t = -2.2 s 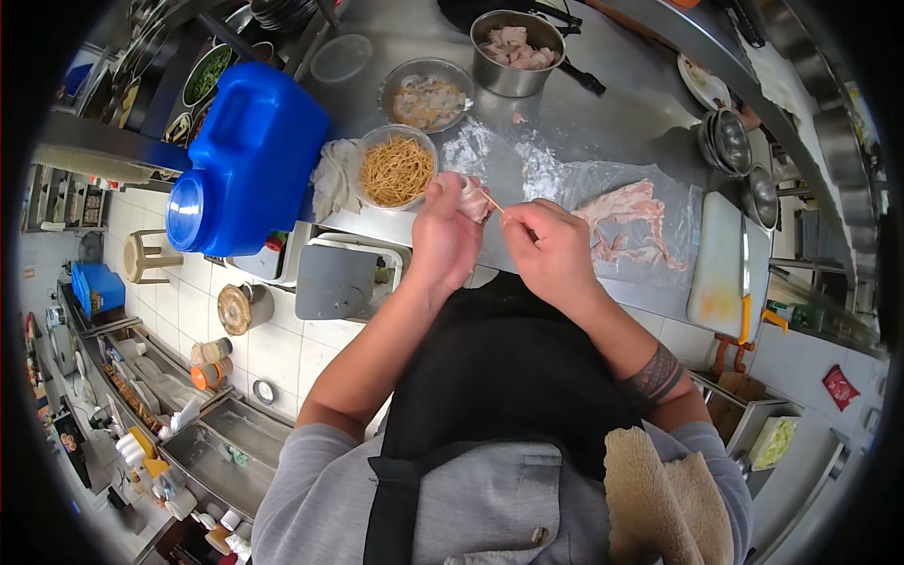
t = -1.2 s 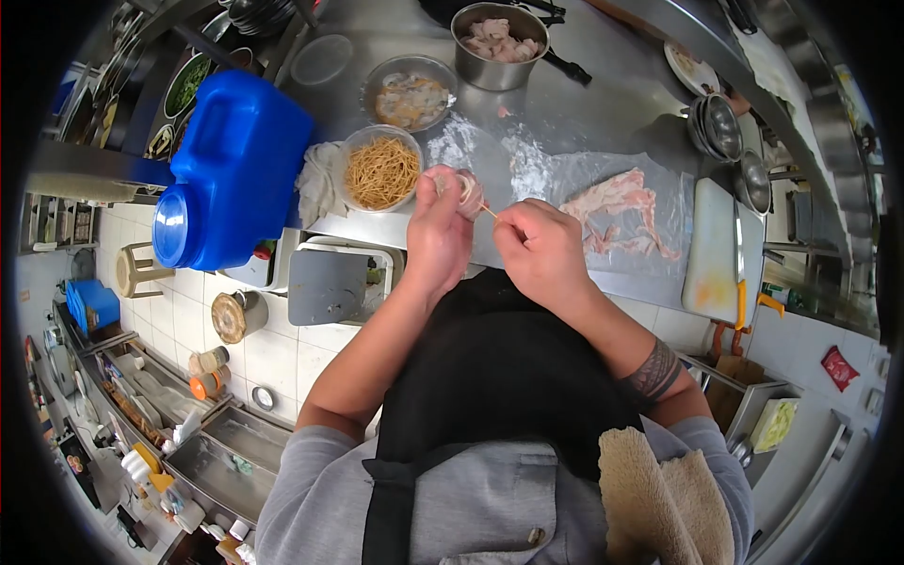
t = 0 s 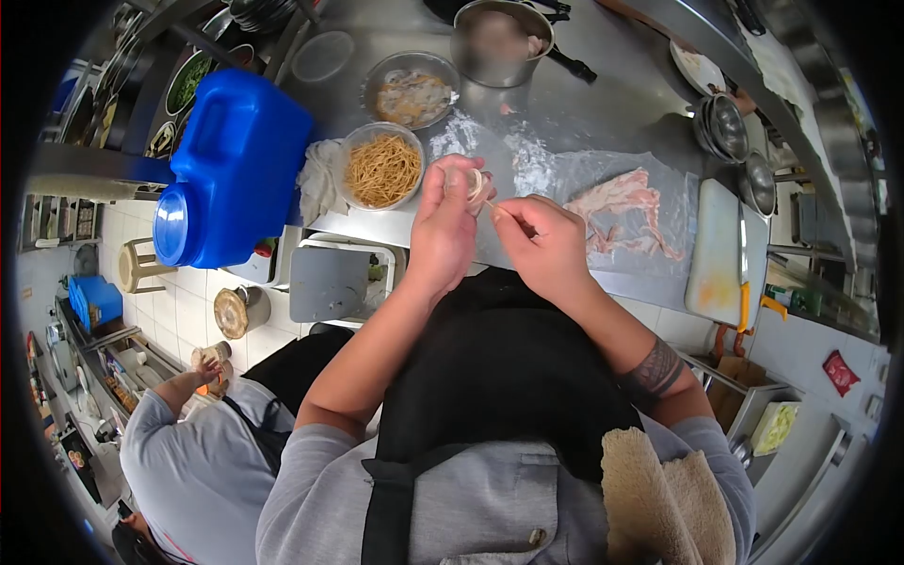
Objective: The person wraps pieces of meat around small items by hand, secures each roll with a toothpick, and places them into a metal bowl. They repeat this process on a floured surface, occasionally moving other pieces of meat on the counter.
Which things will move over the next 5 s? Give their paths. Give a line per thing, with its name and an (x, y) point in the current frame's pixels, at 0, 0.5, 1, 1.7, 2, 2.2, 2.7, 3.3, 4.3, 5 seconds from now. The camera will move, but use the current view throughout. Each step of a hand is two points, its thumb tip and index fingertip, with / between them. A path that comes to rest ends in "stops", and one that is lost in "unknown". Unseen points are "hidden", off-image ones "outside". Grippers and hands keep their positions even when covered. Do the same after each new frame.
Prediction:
bacon strip: hidden hidden hidden hidden hidden (627, 193) (675, 208) (570, 175) (497, 214) (499, 183)
pile of bacon slices: (619, 202) (619, 202) (619, 202) (619, 202) (638, 193) (637, 188) (671, 219) (671, 219) (671, 219) (664, 192)
left hand: (454, 168)/(470, 156) (485, 181)/(489, 151) (461, 198)/(447, 164) (589, 229)/(598, 201) (607, 204)/(609, 177) (612, 205)/(612, 187) (692, 193)/(687, 192) (577, 136)/(577, 120) (537, 136)/(541, 128) (614, 204)/(624, 187)
right hand: (502, 212)/(501, 210) (505, 198)/(500, 197) (546, 79)/(538, 74) (634, 250)/(635, 244) (661, 221)/(663, 215) (654, 211)/(658, 215) (694, 216)/(688, 206) (591, 217)/(586, 210) (634, 222)/(635, 212) (643, 193)/(652, 185)

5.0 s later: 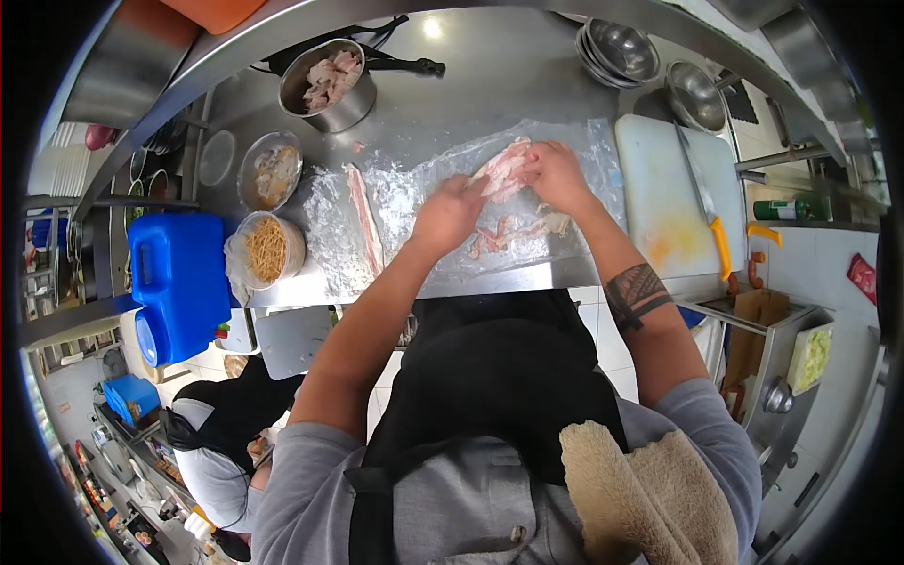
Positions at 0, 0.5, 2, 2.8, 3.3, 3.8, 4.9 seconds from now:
bacon strip: hidden hidden hidden (525, 221) (517, 217) (485, 229) (582, 199)
pile of bacon slices: (506, 171) (501, 171) (500, 165) (515, 194) (473, 216) stops
left hand: (481, 199)/(488, 175) (483, 198)/(488, 176) (480, 199)/(484, 168) (481, 234)/(486, 178) (505, 221)/(506, 206) (471, 223)/(475, 225) (415, 171)/(423, 176)
right hand: (526, 170)/(533, 156) (537, 171)/(541, 166) (510, 186)/(510, 183) (556, 208)/(546, 207) (519, 235)/(500, 207) (499, 242)/(488, 204) (673, 184)/(666, 173)

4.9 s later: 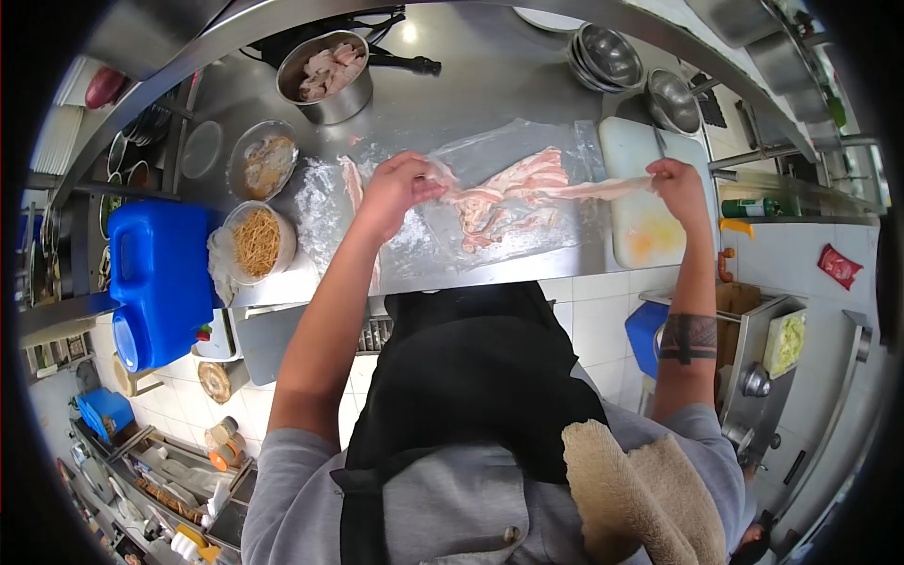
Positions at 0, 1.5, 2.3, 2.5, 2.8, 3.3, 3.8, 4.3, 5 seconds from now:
bacon strip: (579, 191) (352, 211) (341, 214) (338, 216) (343, 223) (342, 210) (347, 205) stops
raw shrimp: hidden hidden hidden (288, 158) (279, 165) (367, 263) (369, 271) (368, 257) (368, 239)
left hand: (424, 160)/(431, 165) (364, 268)/(361, 277) (363, 291)/(359, 264) (359, 300)/(359, 272) (360, 302)/(365, 283) (359, 289)/(363, 273) (357, 244)/(353, 232) (352, 234)/(347, 219) (366, 251)/(351, 224)
right hand: (657, 179)/(650, 170) (342, 154)/(333, 153) (283, 155)/(277, 144) (299, 161)/(288, 152) (278, 156)/(278, 152) (373, 256)/(367, 250) (373, 282)/(367, 270) (375, 275)/(370, 269) (365, 223)/(364, 218)

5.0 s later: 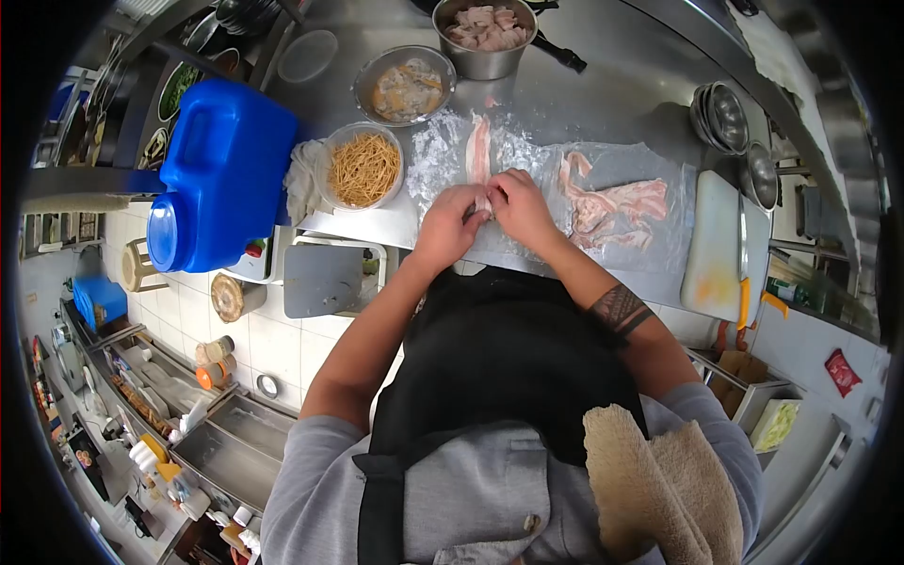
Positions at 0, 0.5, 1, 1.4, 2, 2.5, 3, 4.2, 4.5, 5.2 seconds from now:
bacon strip: (479, 158) (480, 163) (480, 164) (480, 163) (480, 160) (478, 157) (478, 157) (478, 151) (479, 159) (495, 150)
raw shrimp: (490, 205) (502, 223) (501, 213) (502, 209) (505, 201) (501, 199) (498, 197) (497, 176) (496, 170) hidden
left hand: (484, 216)/(476, 184) (478, 224)/(487, 201) (478, 219)/(483, 200) (470, 197)/(462, 183) (476, 211)/(483, 191) (479, 209)/(485, 189) (475, 202)/(479, 183) (470, 150)/(458, 142) (475, 167)/(479, 145) (483, 162)/(492, 143)
right hand: (492, 188)/(492, 183) (495, 226)/(493, 208) (492, 216)/(493, 201) (492, 187)/(499, 180) (501, 201)/(496, 190) (495, 194)/(494, 192) (486, 202)/(486, 187) (489, 151)/(495, 146) (488, 171)/(485, 156) (500, 145)/(501, 141)

